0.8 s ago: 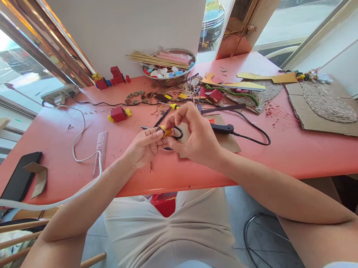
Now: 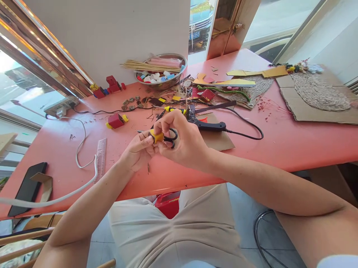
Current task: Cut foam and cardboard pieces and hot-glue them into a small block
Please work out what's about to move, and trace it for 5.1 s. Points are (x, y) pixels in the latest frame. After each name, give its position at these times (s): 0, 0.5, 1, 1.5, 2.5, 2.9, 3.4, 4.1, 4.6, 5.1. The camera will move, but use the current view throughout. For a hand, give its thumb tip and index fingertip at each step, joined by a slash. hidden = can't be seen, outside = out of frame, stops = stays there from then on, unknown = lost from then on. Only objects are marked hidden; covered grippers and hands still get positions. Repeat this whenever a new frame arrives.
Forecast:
left hand: (157, 138)/(156, 136) (154, 138)/(156, 134) (154, 138)/(159, 136) (158, 136)/(156, 131) (171, 145)/(153, 134) (165, 138)/(153, 134) (160, 139)/(158, 142) (169, 148)/(157, 136) (167, 145)/(156, 133) (166, 143)/(158, 133)
right hand: (162, 141)/(165, 135) (162, 141)/(167, 135) (164, 142)/(169, 135) (159, 139)/(169, 145) (159, 142)/(166, 145) (160, 142)/(165, 144) (148, 139)/(164, 125) (156, 144)/(161, 129) stops

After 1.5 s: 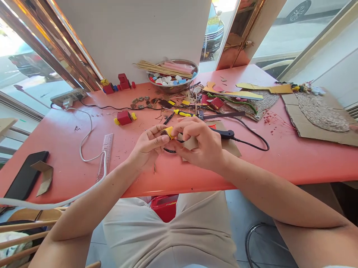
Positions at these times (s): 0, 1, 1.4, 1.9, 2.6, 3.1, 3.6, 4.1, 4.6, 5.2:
small yellow and dark brown block: (169, 132) (169, 136) (166, 135) (167, 137) (168, 140) (169, 138) (169, 139) (171, 137) (173, 135) (170, 135)
left hand: (173, 137)/(168, 132) (185, 146)/(164, 134) (178, 139)/(165, 134) (170, 140)/(168, 143) (180, 149)/(168, 137) (178, 146)/(168, 133) (176, 144)/(170, 133) (164, 136)/(163, 124) (143, 120)/(142, 132) (173, 141)/(165, 128)
right hand: (171, 139)/(183, 146) (170, 143)/(178, 146) (171, 143)/(178, 145) (164, 138)/(177, 126) (169, 144)/(172, 130) (168, 143)/(172, 129) (170, 143)/(172, 129) (170, 141)/(173, 127) stops

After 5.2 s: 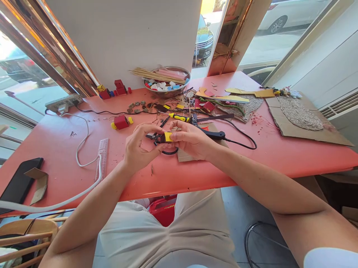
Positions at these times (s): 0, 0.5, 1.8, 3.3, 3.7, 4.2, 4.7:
small yellow and dark brown block: (166, 138) (164, 136) (136, 113) (142, 118) (142, 118) stops
black hot glue gun: (205, 132) (205, 132) (201, 112) (181, 130) stops
left hand: (169, 143)/(161, 131) (170, 142)/(160, 130) (140, 115)/(127, 113) (145, 121)/(132, 116) (144, 121)/(132, 116) (143, 121)/(130, 115) (142, 119)/(128, 116)
right hand: (165, 142)/(170, 130) (164, 138)/(169, 129) (204, 121)/(201, 114) (173, 138)/(170, 149) (169, 139)/(169, 148) (171, 137)/(173, 145) (167, 140)/(173, 143)

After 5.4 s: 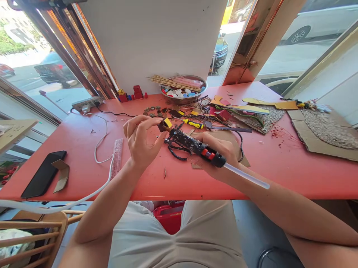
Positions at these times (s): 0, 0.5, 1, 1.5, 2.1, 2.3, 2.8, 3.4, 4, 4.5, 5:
small yellow and dark brown block: (165, 125) (166, 125) (166, 125) (163, 124) (160, 121) (160, 122) (173, 131) (176, 137) (176, 137) (177, 135) (178, 134)
black hot glue gun: (197, 147) (195, 147) (195, 146) (195, 147) (195, 148) (200, 143) (222, 124) (223, 128) (224, 130) (221, 131) (215, 131)
left hand: (165, 128)/(158, 122) (166, 128)/(161, 123) (165, 129)/(161, 124) (165, 126)/(159, 122) (159, 126)/(153, 121) (160, 125)/(153, 121) (167, 136)/(165, 133) (166, 138)/(166, 138) (167, 139)/(165, 140) (168, 137)/(173, 140) (168, 133)/(175, 140)
right hand: (180, 155)/(194, 153) (183, 152)/(193, 152) (186, 150)/(196, 153) (185, 150)/(199, 154) (184, 152)/(199, 154) (186, 151)/(196, 152) (228, 127)/(214, 143) (221, 136)/(227, 157) (211, 142)/(217, 155) (206, 140)/(215, 151) (197, 138)/(211, 148)

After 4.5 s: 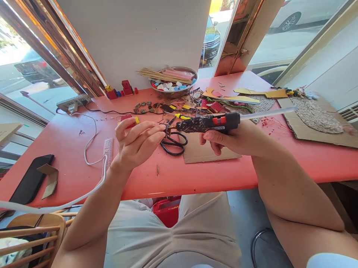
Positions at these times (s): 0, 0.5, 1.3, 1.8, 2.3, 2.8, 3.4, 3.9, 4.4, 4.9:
small yellow and dark brown block: (167, 131) (168, 130) (168, 129) (152, 118) (172, 139) (176, 144) (175, 147) (175, 147) (177, 147) (178, 147)
black hot glue gun: (210, 124) (204, 125) (203, 126) (202, 134) (201, 137) stops
left hand: (158, 133)/(163, 136) (158, 130)/(165, 135) (158, 132)/(164, 136) (155, 123)/(143, 118) (171, 140)/(165, 133) (178, 143)/(170, 142) (179, 146)/(171, 145) (180, 150)/(171, 145) (178, 147)/(168, 145) (178, 144)/(167, 143)
right hand: (195, 134)/(205, 144) (186, 132)/(202, 141) (187, 134)/(204, 137) (208, 139)/(202, 133) (179, 143)/(175, 132) (177, 148)/(174, 144) (176, 150)/(172, 148) (176, 151)/(172, 148) (177, 150)/(172, 148) (175, 151)/(168, 144)

